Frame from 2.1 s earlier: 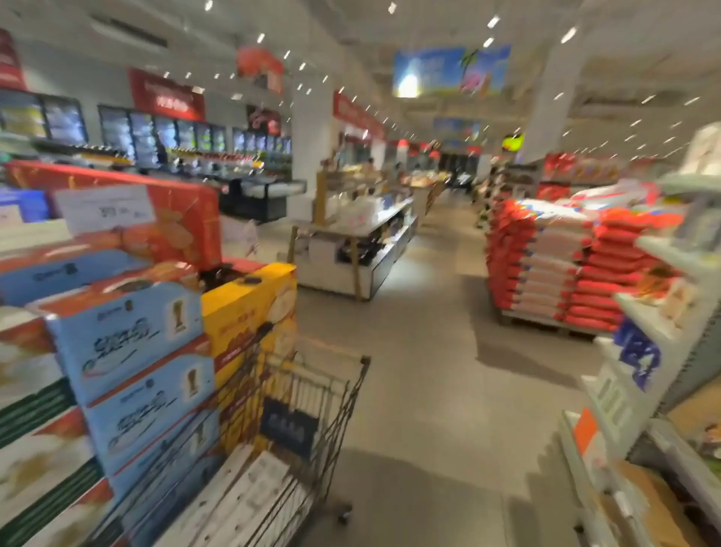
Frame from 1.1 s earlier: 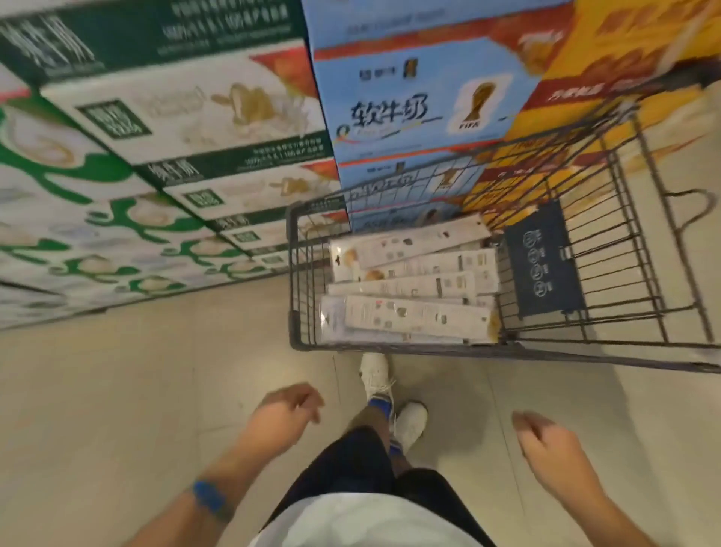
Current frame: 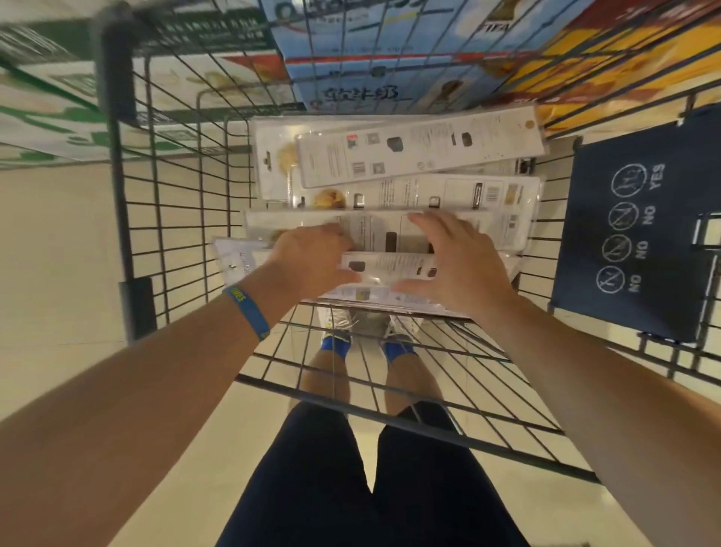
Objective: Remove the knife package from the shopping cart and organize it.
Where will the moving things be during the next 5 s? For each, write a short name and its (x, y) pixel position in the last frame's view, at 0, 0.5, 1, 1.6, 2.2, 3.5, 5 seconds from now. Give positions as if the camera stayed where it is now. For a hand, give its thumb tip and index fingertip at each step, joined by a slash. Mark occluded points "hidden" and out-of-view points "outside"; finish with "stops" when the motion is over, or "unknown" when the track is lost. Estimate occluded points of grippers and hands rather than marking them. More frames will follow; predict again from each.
white and yellow knife package: (389, 268) (388, 259) (366, 196) (316, 224) (376, 214) (371, 194) (468, 213)
white and yellow knife package: (419, 147) (419, 147) (419, 147) (416, 140) (435, 165) (489, 192) (489, 218)
left hand: (364, 271)/(355, 241) (376, 256)/(357, 235) (346, 194)/(327, 206) (307, 216)/(322, 259) (327, 198)/(364, 224) (397, 219)/(410, 228) (424, 301)/(402, 218)
right hand: (396, 280)/(413, 229) (398, 272)/(443, 266) (453, 182)/(474, 152) (409, 188)/(400, 141) (436, 163)/(443, 172) (526, 173)/(510, 204) (464, 212)/(453, 210)

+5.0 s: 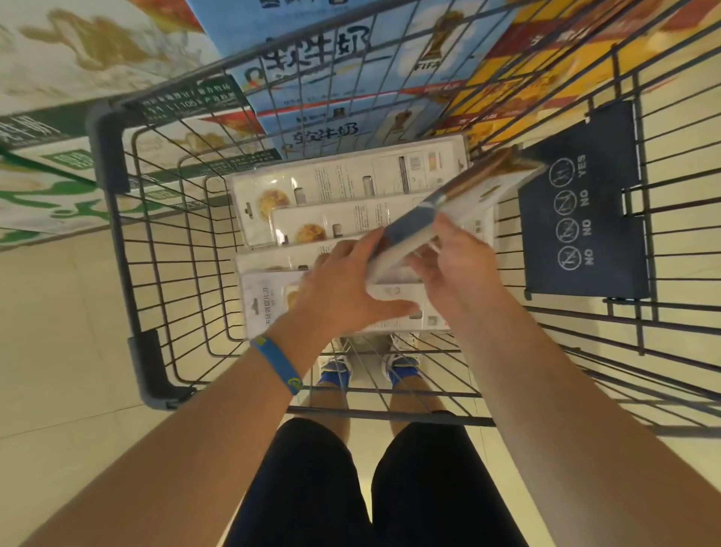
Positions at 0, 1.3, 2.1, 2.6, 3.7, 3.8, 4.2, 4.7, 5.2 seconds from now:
white and yellow knife package: (434, 214) (346, 167) stops
white and yellow knife package: (453, 217) (369, 197) (355, 190) stops
yellow cleaver package with red edge: (349, 302) (349, 302) (358, 313) (367, 270) (384, 241) (385, 245) (346, 267) (461, 249) (139, 313)
folding wire cart seat with dark flap: (584, 209) (584, 209) (584, 209) (584, 209) (584, 209) (584, 209) (584, 209) (584, 209) (585, 228)
left hand: (411, 299)/(378, 230) (318, 197)/(282, 181) (351, 307)/(335, 294) (355, 272)/(346, 282) (416, 181)/(358, 221) (418, 179)/(352, 222) (442, 185)/(332, 229) (674, 45)/(439, 187) (57, 65)/(11, 294)
right hand: (431, 215)/(422, 216) (382, 202)/(353, 153) (389, 311)/(397, 298) (404, 256)/(406, 210) (462, 217)/(401, 230) (472, 222)/(422, 245) (661, 228)/(633, 244) outside (536, 264)/(563, 177)

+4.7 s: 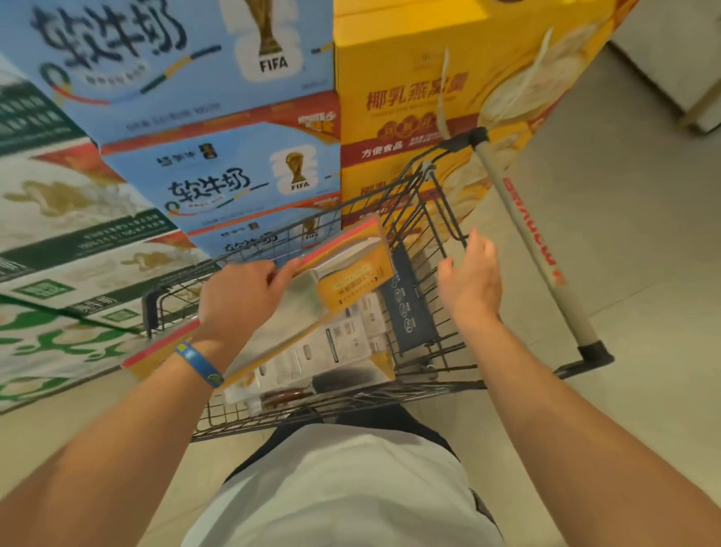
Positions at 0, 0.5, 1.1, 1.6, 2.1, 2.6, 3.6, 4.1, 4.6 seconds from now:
yellow cleaver package with red edge: (276, 310) (178, 344) (271, 249) (439, 260) (410, 267) (420, 276) stops
black cleaver package: (304, 359) (304, 359) (304, 359) (304, 359) (304, 359) (304, 359) (304, 359) (296, 352) (228, 360)
folding wire cart seat with dark flap: (408, 295) (391, 300) (403, 306) (397, 300) (388, 296) (341, 298) stops
left hand: (292, 261)/(262, 294) (176, 287)/(154, 335) (324, 212)/(287, 218) (337, 272)/(325, 273) (334, 262)/(335, 276) (321, 318)/(322, 325) (259, 382)/(265, 341) (257, 366)/(259, 362) (223, 346)/(191, 351)
right hand: (448, 254)/(476, 226) (315, 313)/(334, 282) (321, 248)/(335, 229) (454, 289)/(461, 300) (429, 298)/(437, 280) (324, 284)/(326, 276) (291, 375)/(294, 375) (288, 370)/(294, 373) (274, 357)/(290, 325)

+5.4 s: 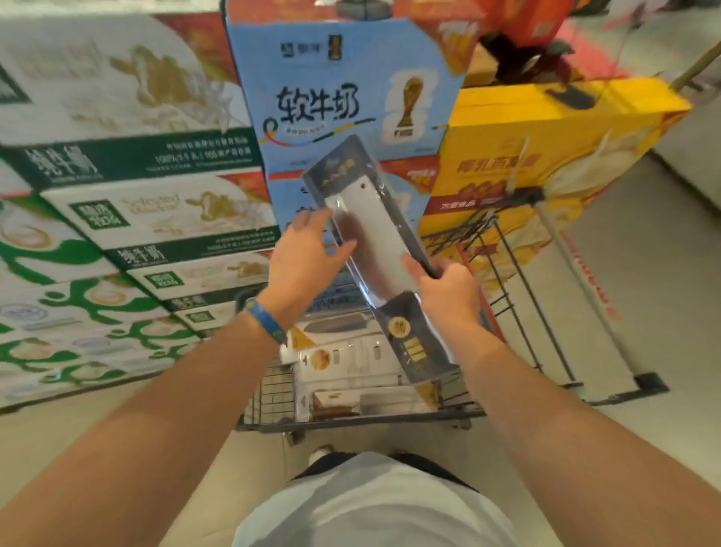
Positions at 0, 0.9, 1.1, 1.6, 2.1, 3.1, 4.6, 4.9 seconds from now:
black cleaver package: (381, 257) (438, 311) (441, 316) (435, 307) stops
white and yellow knife package: (372, 400) (372, 400) (372, 400) (372, 400) (372, 400) (376, 422) (359, 336) (346, 348)
folding wire cart seat with dark flap: hidden (421, 333) (425, 331) (410, 322) stops
left hand: (357, 248)/(335, 222) (418, 339)/(418, 358) (422, 337)/(420, 358) (380, 354)/(387, 374) (318, 388)/(324, 388) (354, 410)/(349, 409) (364, 355)/(355, 366) (354, 334)/(357, 341)
right hand: (415, 254)/(425, 280) (470, 333)/(472, 336) (469, 338)/(472, 336) (401, 299)/(401, 290) (363, 385)/(372, 391) (362, 380)/(378, 395) stops

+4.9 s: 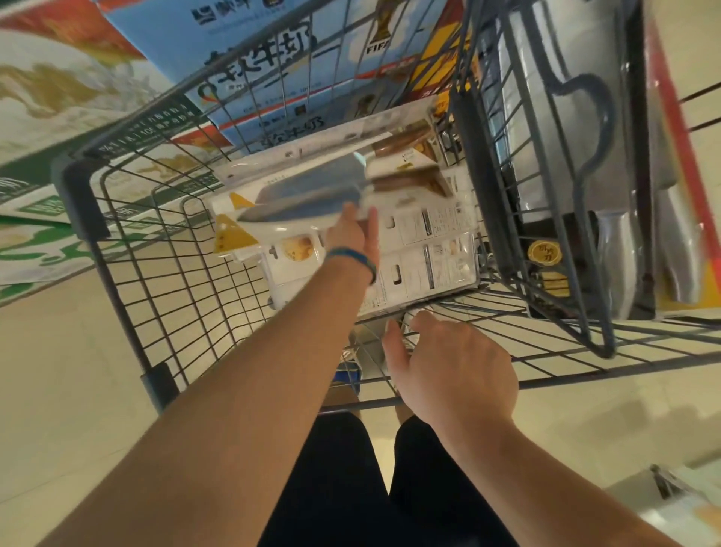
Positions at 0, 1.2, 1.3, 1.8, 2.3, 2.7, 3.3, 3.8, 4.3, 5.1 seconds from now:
black cleaver package: (372, 231) (355, 247) (339, 255) (213, 278) (140, 352) hidden outside (611, 138) (578, 141) (578, 141)
black cleaver package: (377, 274) (377, 274) (377, 274) (377, 274) (377, 274) (377, 274) (377, 274) (377, 274) (377, 274) (372, 287)
folding wire cart seat with dark flap: (487, 180) (487, 180) (487, 180) (487, 180) (487, 180) (493, 176) (501, 171) (491, 187) (483, 181) (483, 181)
left hand: (351, 197)/(356, 206) (320, 233)/(318, 244) (295, 240)/(293, 255) (157, 227)/(155, 250) unknown
right hand: (388, 321)/(412, 326) (387, 316)/(419, 331) (387, 317)/(420, 335) (376, 326)/(397, 269) (241, 298)/(323, 279) unknown

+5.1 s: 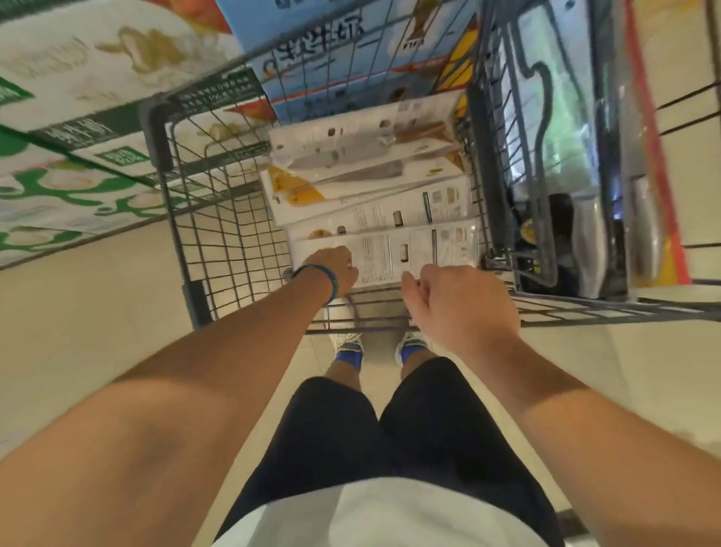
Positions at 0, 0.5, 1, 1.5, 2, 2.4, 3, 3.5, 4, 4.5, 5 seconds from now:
black cleaver package: (385, 255) (403, 270) (389, 288) (337, 250) (319, 213) outside outside (607, 74) (568, 130) stops
folding wire cart seat with dark flap: (490, 175) (490, 175) (490, 175) (490, 175) (490, 175) (490, 175) (482, 141) (474, 156) (490, 162) stops
left hand: (356, 267)/(348, 261) (399, 270)/(369, 274) (404, 282)/(363, 288) (367, 245)/(326, 219) (377, 201)/(321, 177) outside (546, 146)/(561, 206) (532, 144)/(520, 208) (428, 216)/(425, 276) (359, 258)/(346, 238) (342, 252)/(363, 210)
right hand: (406, 271)/(435, 300) (411, 259)/(440, 292) (410, 260)/(436, 290) (412, 258)/(432, 287) (408, 270)/(436, 214) (406, 156)/(452, 155) outside (576, 167)/(592, 172) (452, 291)/(452, 293) (411, 272)/(433, 293) (408, 275)/(429, 291)

